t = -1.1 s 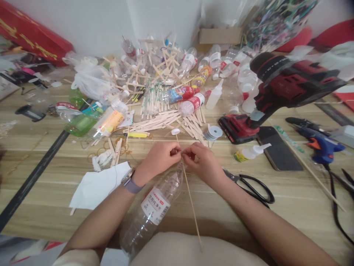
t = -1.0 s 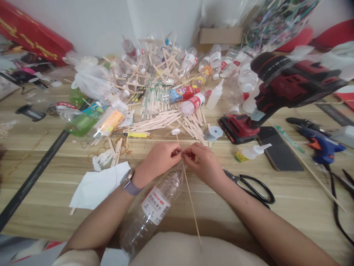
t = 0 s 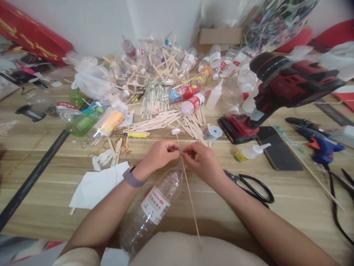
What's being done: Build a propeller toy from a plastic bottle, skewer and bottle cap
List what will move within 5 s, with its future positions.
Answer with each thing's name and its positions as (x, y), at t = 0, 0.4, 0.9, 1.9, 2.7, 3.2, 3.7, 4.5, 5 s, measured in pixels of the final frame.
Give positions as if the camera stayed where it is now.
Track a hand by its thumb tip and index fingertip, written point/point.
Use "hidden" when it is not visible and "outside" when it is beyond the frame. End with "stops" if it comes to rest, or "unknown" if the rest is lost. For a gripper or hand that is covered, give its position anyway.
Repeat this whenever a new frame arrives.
left hand: (178, 153)/(180, 156) (178, 152)/(180, 155) (181, 153)/(181, 157) (181, 154)/(183, 156) (181, 148)/(180, 153) (189, 152)/(180, 156) unknown
right hand: (186, 154)/(184, 155) (185, 155)/(181, 155) (187, 154)/(184, 156) (190, 156)/(191, 158) (190, 157)/(190, 161) (190, 156)/(190, 159) (186, 149)/(188, 155) (190, 156)/(187, 160) (191, 154)/(186, 154)

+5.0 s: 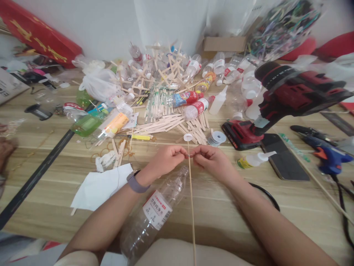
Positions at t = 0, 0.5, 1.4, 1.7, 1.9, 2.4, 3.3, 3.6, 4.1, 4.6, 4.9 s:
wooden skewer with white cap and stick propeller: (191, 191) (191, 190) (192, 191) (196, 190) (197, 190) (198, 190) (194, 192) (174, 192) (182, 187) (183, 182) (172, 181)
clear plastic bottle with white and red label: (154, 214) (154, 214) (154, 214) (154, 214) (154, 214) (154, 214) (154, 214) (154, 214) (154, 214) (139, 194) (138, 190)
left hand: (183, 156)/(188, 160) (186, 157)/(188, 161) (191, 158)/(190, 161) (194, 158)/(191, 162) (194, 158)/(192, 164) (195, 160)/(192, 165) (193, 160)/(189, 164) (185, 160)/(185, 164) (180, 151)/(184, 153) (152, 188)/(154, 164) (181, 146)/(182, 143)
right hand: (195, 158)/(189, 158) (193, 158)/(190, 158) (192, 155)/(194, 158) (193, 156)/(195, 158) (193, 157)/(196, 159) (194, 160)/(198, 161) (191, 158)/(195, 160) (187, 157)/(188, 159) (190, 154)/(190, 156) (194, 151)/(194, 153) (190, 154)/(189, 155)

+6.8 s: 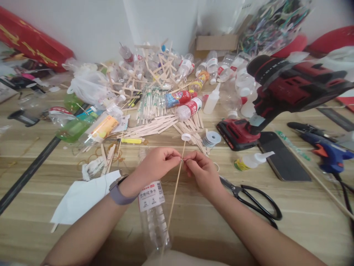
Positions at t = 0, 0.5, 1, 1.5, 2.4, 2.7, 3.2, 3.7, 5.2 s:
wooden skewer with white cap and stick propeller: (176, 185) (173, 182) (170, 182) (173, 177) (156, 171) (156, 173) (158, 177) (163, 180) (175, 186)
left hand: (180, 159)/(183, 164) (178, 159)/(179, 164) (178, 156)/(181, 162) (182, 160)/(184, 166) (186, 158)/(183, 167) (186, 161)/(184, 167) (186, 162)/(184, 167) (184, 159)/(176, 169) (187, 168)/(186, 172)
right hand: (185, 161)/(185, 162) (183, 161)/(184, 163) (181, 162)/(184, 166) (178, 161)/(186, 171) (191, 160)/(187, 159) (187, 161)/(181, 163) (188, 162)/(182, 163) (190, 165)/(183, 162) (192, 164)/(190, 168)

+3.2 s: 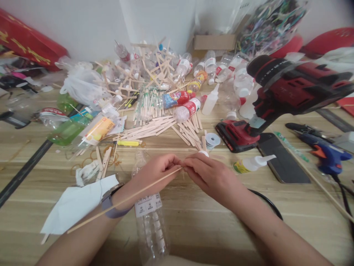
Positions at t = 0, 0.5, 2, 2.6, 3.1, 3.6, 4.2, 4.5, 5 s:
wooden skewer with white cap and stick propeller: (156, 183) (161, 186) (174, 192) (174, 189) (171, 187) (174, 190) (175, 191) (175, 191) (179, 192)
left hand: (185, 166)/(183, 171) (182, 163)/(174, 174) (186, 173)/(184, 177) (184, 174)/(179, 186) (181, 167)/(177, 182) (183, 169)/(184, 182) (190, 165)/(187, 177) (191, 164)/(179, 177) (192, 167)/(186, 182)
right hand: (187, 166)/(181, 167) (189, 169)/(182, 166) (191, 169)/(189, 173) (190, 166)/(185, 170) (190, 167)/(187, 173) (183, 168)/(189, 171) (185, 167)/(194, 172) (184, 168)/(193, 172) (187, 169)/(196, 172)

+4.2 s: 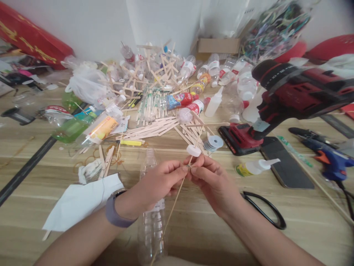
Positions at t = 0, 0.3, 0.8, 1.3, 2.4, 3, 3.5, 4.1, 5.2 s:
wooden skewer with white cap and stick propeller: (179, 191) (179, 192) (183, 193) (179, 192) (178, 182) (177, 183) (180, 183) (178, 185) (175, 186)
left hand: (194, 166)/(190, 178) (196, 165)/(183, 178) (196, 169)/(190, 183) (195, 167)/(189, 183) (192, 171)/(193, 181) (192, 172)/(193, 175) (191, 169)/(188, 178) (192, 169)/(187, 183) (186, 170)/(184, 187)
right hand: (189, 168)/(198, 173) (188, 169)/(197, 173) (191, 170)/(200, 173) (190, 172)/(200, 175) (192, 168)/(199, 171) (191, 169)/(197, 171) (190, 172)/(198, 174) (190, 171)/(197, 174) (186, 175)/(191, 175)

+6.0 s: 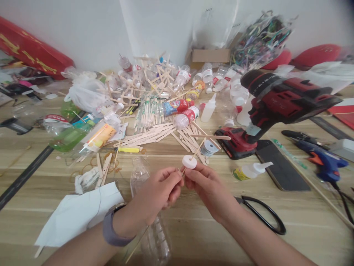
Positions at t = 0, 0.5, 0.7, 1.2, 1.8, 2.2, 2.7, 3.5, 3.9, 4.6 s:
left hand: (183, 173)/(180, 187) (184, 178)/(179, 189) (183, 175)/(179, 188) (184, 169)/(178, 182) (182, 168)/(180, 175) (180, 167)/(183, 174) (184, 172)/(181, 179) (179, 170)/(179, 179) (187, 171)/(179, 176) (187, 172)/(179, 172)
right hand: (183, 169)/(184, 177) (182, 173)/(179, 176) (183, 171)/(183, 178) (185, 169)/(184, 178) (187, 170)/(184, 178) (186, 172)/(185, 181) (189, 174)/(185, 180) (185, 173)/(186, 181) (186, 174)/(186, 182) (182, 172)/(185, 180)

